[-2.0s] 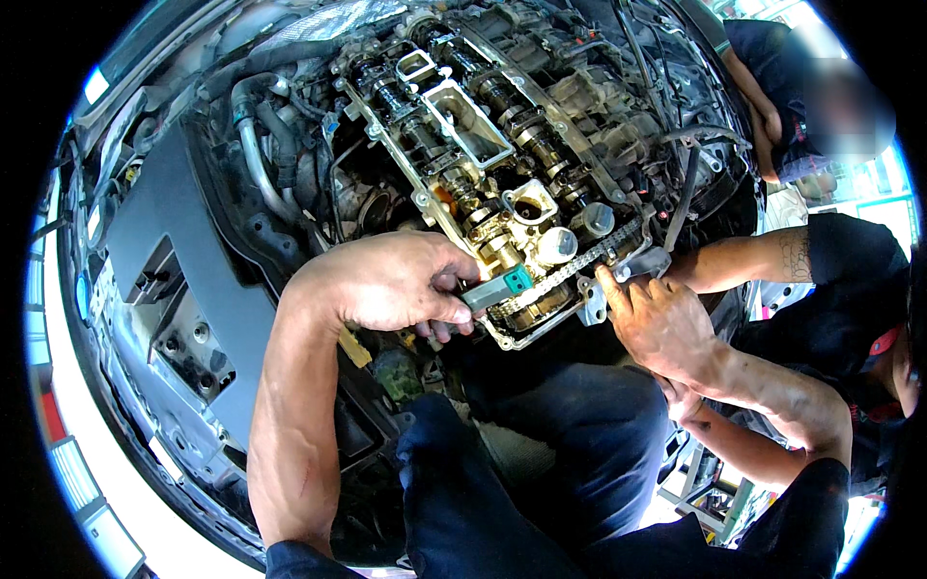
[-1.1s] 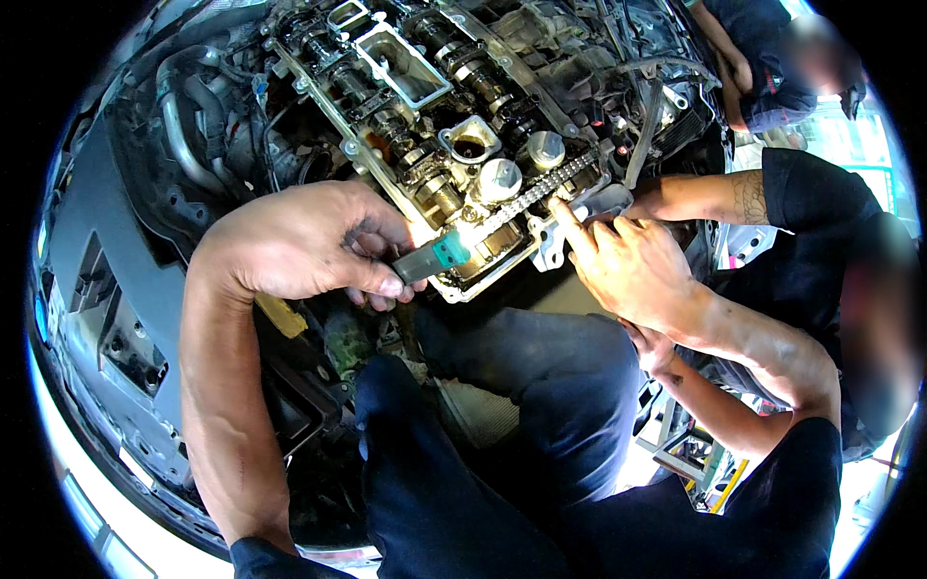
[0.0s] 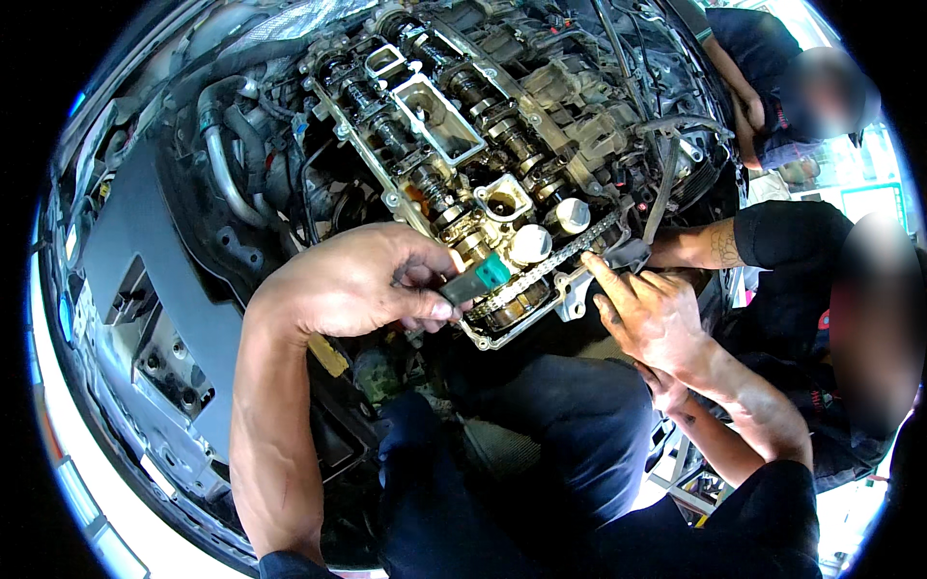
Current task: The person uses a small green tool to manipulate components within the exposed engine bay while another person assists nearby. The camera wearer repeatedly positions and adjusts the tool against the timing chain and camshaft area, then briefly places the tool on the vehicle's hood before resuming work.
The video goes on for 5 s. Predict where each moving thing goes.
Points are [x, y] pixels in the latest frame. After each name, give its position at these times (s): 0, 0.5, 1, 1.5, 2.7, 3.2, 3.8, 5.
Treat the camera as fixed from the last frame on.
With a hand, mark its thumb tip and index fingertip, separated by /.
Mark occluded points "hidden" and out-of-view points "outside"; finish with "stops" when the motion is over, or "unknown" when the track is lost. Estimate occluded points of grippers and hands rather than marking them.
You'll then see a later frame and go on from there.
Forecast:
grey handheld work light with green tip: [472, 284] [467, 302] [465, 309] [461, 314] [459, 318] [463, 323] [503, 344] [526, 298]
left hand: [448, 321]/[454, 308] [445, 332]/[452, 317] [436, 335]/[445, 324] [433, 339]/[443, 324] [424, 341]/[432, 320] [427, 347]/[435, 330] [468, 375]/[476, 356] [500, 319]/[496, 309]
right hand: [603, 300]/[586, 252] [608, 309]/[587, 253] [611, 302]/[597, 252] [603, 302]/[585, 251] [611, 292]/[603, 241] [615, 287]/[606, 238] [622, 285]/[613, 246] [617, 281]/[610, 235]

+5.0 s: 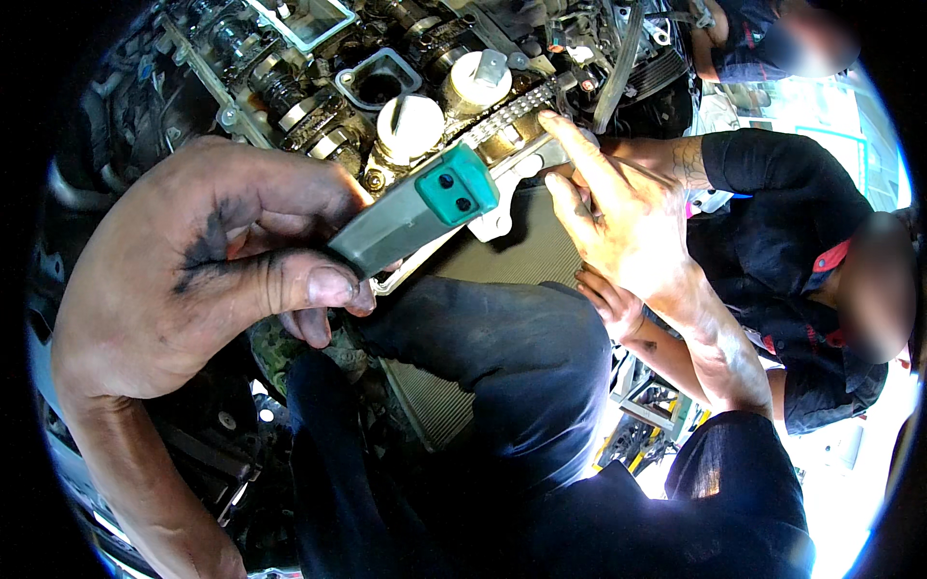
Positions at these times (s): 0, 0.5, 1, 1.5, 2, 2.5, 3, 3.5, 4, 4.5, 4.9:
grey handheld work light with green tip: [407, 217] [365, 231] [314, 297] [304, 243] [272, 107] [265, 123] [259, 120] [265, 145] [273, 142] [292, 176] [296, 177]
left hand: [356, 265]/[363, 243] [295, 272]/[293, 215] [264, 332]/[269, 274] [255, 290]/[247, 263] [253, 165]/[254, 159] [254, 179]/[264, 164] [243, 168]/[253, 154] [231, 192]/[242, 173] [237, 196]/[247, 176] [261, 226]/[262, 201] [265, 227]/[267, 206]

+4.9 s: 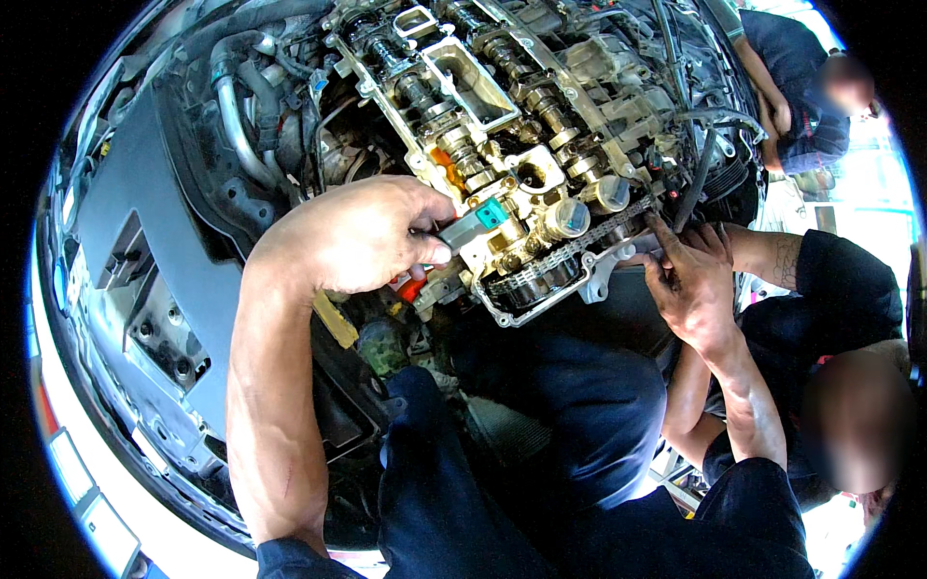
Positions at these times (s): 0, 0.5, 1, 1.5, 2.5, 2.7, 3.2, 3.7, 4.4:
grey handheld work light with green tip: [469, 226] [465, 223] [449, 226] [483, 271] [509, 347] [515, 363] [502, 355] [428, 148] [455, 162]
left hand: [440, 255]/[439, 240] [439, 253]/[440, 236] [422, 254]/[421, 236] [453, 307]/[461, 284] [503, 375]/[500, 342] [510, 382]/[505, 343] [492, 372]/[494, 332] [440, 188]/[405, 174] [447, 191]/[425, 175]
right hand: [651, 260]/[651, 216] [651, 253]/[653, 210] [653, 249]/[653, 211] [646, 251]/[649, 212] outside outside/[530, 576] [626, 225]/[619, 192] [644, 236]/[641, 201] [648, 239]/[649, 211]

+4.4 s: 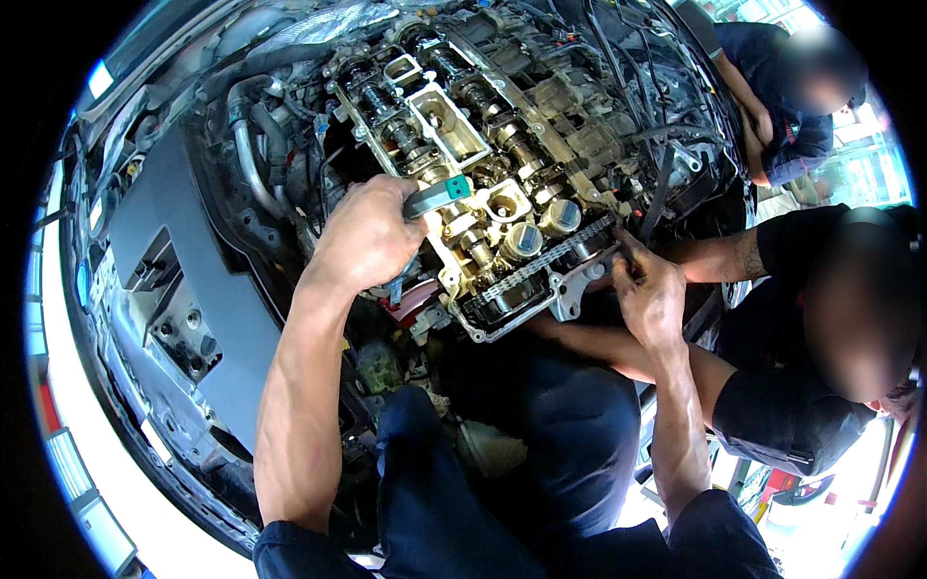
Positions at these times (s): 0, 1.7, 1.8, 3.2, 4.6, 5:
grey handheld work light with green tip: [433, 197] [428, 198] [428, 198] [438, 213] [440, 221] [440, 222]
left hand: [426, 222]/[409, 209] [411, 226]/[406, 205] [411, 227]/[407, 207] [439, 247]/[429, 211] [436, 256]/[430, 216] [440, 256]/[430, 215]

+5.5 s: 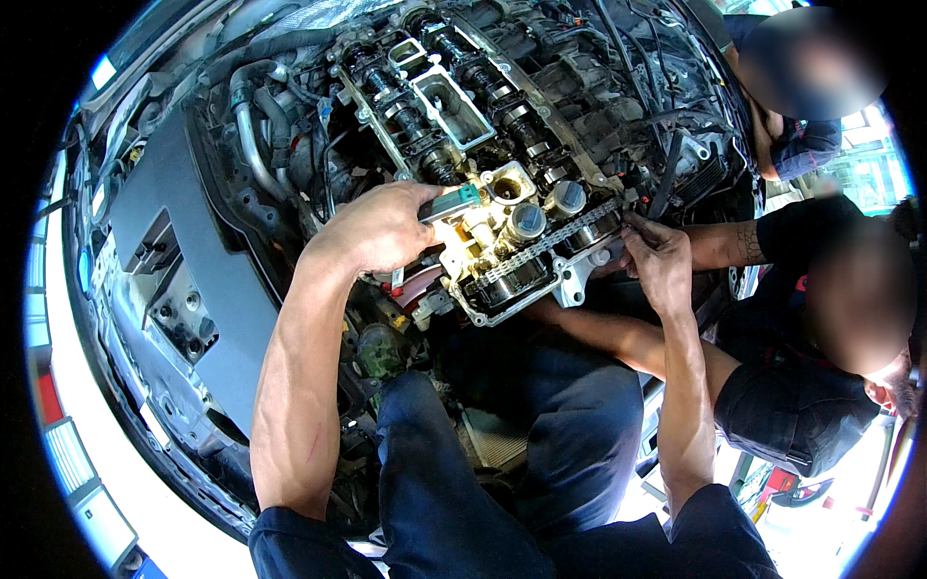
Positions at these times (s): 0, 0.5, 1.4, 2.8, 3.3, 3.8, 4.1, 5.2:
grey handheld work light with green tip: [446, 204] [452, 209] [451, 211] [324, 42] [394, 7] [383, 20] [388, 21] [375, 54]
left hand: [438, 238]/[433, 197] [445, 243]/[440, 204] [442, 238]/[441, 203] [313, 50]/[318, 45] [417, 8]/[410, 21] [372, 24]/[382, 11] [374, 30]/[366, 20] [323, 68]/[349, 59]
right hand: [625, 228]/[620, 216] [627, 233]/[621, 222] [628, 232]/[618, 225] [623, 279]/[622, 266] [637, 294]/[635, 261] [636, 285]/[637, 257] [638, 289]/[639, 265] [638, 289]/[650, 267]

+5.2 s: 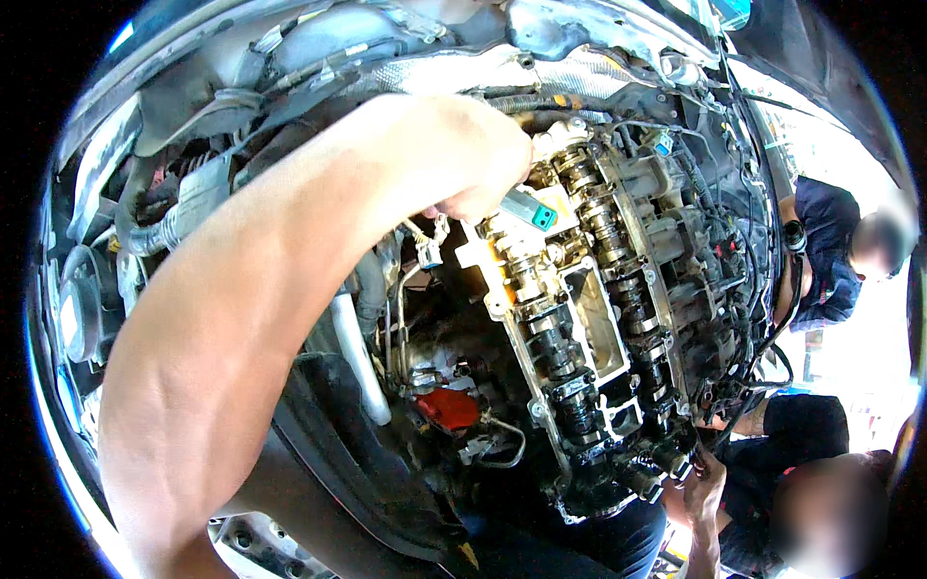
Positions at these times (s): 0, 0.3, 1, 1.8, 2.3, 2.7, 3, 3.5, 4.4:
grey handheld work light with green tip: [524, 208] [527, 187] [529, 157] [544, 140] [550, 153] [552, 126] [554, 145] [534, 121] [532, 129]
left hand: [447, 202]/[474, 187] [450, 198]/[470, 165] [478, 186]/[484, 146] [482, 180]/[472, 170] [492, 173]/[493, 156] [521, 146]/[522, 113] [519, 161]/[524, 130] [497, 154]/[496, 114] [486, 161]/[501, 114]

